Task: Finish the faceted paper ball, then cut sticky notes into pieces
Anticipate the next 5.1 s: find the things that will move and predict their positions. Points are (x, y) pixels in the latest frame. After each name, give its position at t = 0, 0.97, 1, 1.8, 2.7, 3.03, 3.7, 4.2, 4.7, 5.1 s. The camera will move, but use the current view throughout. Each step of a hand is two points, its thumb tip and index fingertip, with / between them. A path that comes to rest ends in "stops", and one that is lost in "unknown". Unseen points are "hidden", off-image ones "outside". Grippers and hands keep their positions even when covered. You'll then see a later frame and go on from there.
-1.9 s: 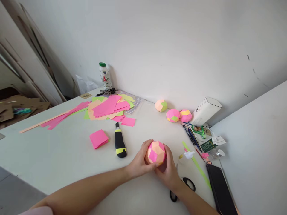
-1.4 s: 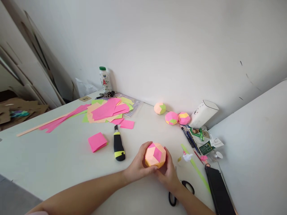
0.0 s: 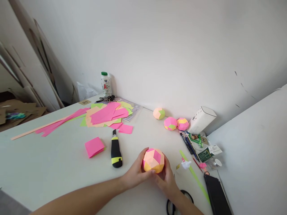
left hand: (154, 169)/(149, 148) (155, 169)/(150, 148) (155, 169)/(149, 148) (154, 175)/(148, 147) (152, 167)/(150, 149) (153, 172)/(152, 150) (153, 170)/(151, 150) (153, 170)/(150, 150) (153, 174)/(149, 148) (151, 168)/(151, 151)
right hand: (154, 171)/(158, 152) (154, 171)/(159, 152) (154, 171)/(159, 152) (161, 170)/(159, 153) (160, 170)/(162, 153) (157, 177)/(164, 157) (156, 177)/(160, 158) (155, 176)/(159, 159) (163, 169)/(164, 154) (160, 174)/(162, 158)

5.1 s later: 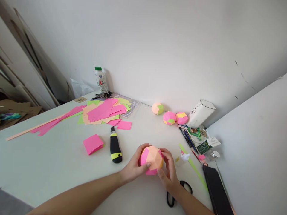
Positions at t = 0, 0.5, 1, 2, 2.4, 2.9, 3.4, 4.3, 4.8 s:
left hand: (150, 162)/(150, 146) (150, 160)/(152, 146) (150, 157)/(150, 146) (150, 151)/(159, 153) (150, 155)/(156, 148) (154, 168)/(155, 151) (153, 163)/(156, 150) (148, 152)/(155, 146) (148, 151)/(158, 153)
right hand: (160, 168)/(161, 152) (157, 172)/(158, 154) (157, 170)/(159, 154) (157, 175)/(164, 152) (159, 170)/(165, 152) (156, 170)/(165, 151) (156, 170)/(162, 152) (154, 171)/(165, 150) (151, 181)/(163, 153)

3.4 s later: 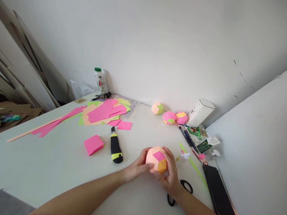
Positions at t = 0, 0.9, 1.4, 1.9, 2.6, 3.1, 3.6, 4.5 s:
pink and peach faceted paper ball: (157, 160) (156, 158) (153, 162) (154, 160) (149, 161) (153, 169) (154, 163) (154, 164)
left hand: (154, 163)/(156, 150) (149, 152)/(155, 145) (149, 151)/(158, 153) (148, 153)/(151, 146) (145, 143)/(156, 154) (149, 153)/(159, 155) (149, 160)/(157, 150) (149, 151)/(158, 152)
right hand: (157, 170)/(163, 152) (154, 170)/(165, 149) (152, 180)/(164, 152) (153, 175)/(163, 153) (158, 172)/(162, 154) (158, 182)/(160, 157) (158, 175)/(163, 153) (153, 183)/(163, 150)

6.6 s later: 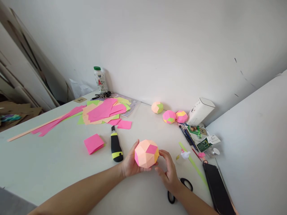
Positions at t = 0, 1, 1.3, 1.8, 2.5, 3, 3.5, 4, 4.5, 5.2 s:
pink and peach faceted paper ball: (147, 153) (149, 145) stops
left hand: (140, 139)/(156, 149) (156, 182)/(156, 176) (157, 183)/(152, 179) (156, 184)/(151, 178) (151, 180)/(153, 179) (150, 179)/(154, 181) (148, 178)/(151, 183) (149, 179)/(153, 180) (151, 178)/(154, 180) (150, 179)/(157, 179)
right hand: (158, 166)/(158, 153) (155, 173)/(156, 172) (153, 175)/(154, 175) (154, 175)/(153, 175) (155, 177)/(154, 175) (153, 181)/(155, 178) (152, 180)/(154, 178) stops

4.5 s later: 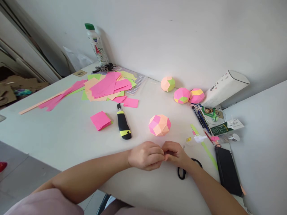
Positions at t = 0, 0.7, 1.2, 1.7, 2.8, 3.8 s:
left hand: (162, 159)/(165, 161) (161, 160)/(169, 161) (161, 160)/(166, 162) (162, 160)/(166, 163) (162, 157)/(166, 160) (166, 151)/(159, 152)
right hand: (164, 159)/(163, 157) (163, 161)/(164, 157) (164, 162)/(163, 157) (164, 161)/(163, 157) (167, 158)/(165, 157) (165, 148)/(165, 153)

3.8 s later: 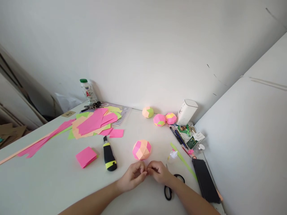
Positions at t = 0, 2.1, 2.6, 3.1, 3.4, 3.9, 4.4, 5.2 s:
small glue bottle with white nozzle: (173, 155) (173, 154) (173, 139) stops
small pink cap: (191, 152) (191, 152) (191, 152) (188, 151) (185, 146) (176, 133) stops
left hand: (146, 171)/(141, 173) outside unknown
right hand: (146, 169)/(148, 174) (170, 158)/(172, 153) (170, 142)/(171, 138) (192, 151)/(189, 153) (186, 146)/(184, 146) (178, 133)/(174, 132) (179, 134)/(174, 133) (182, 138)/(181, 127)

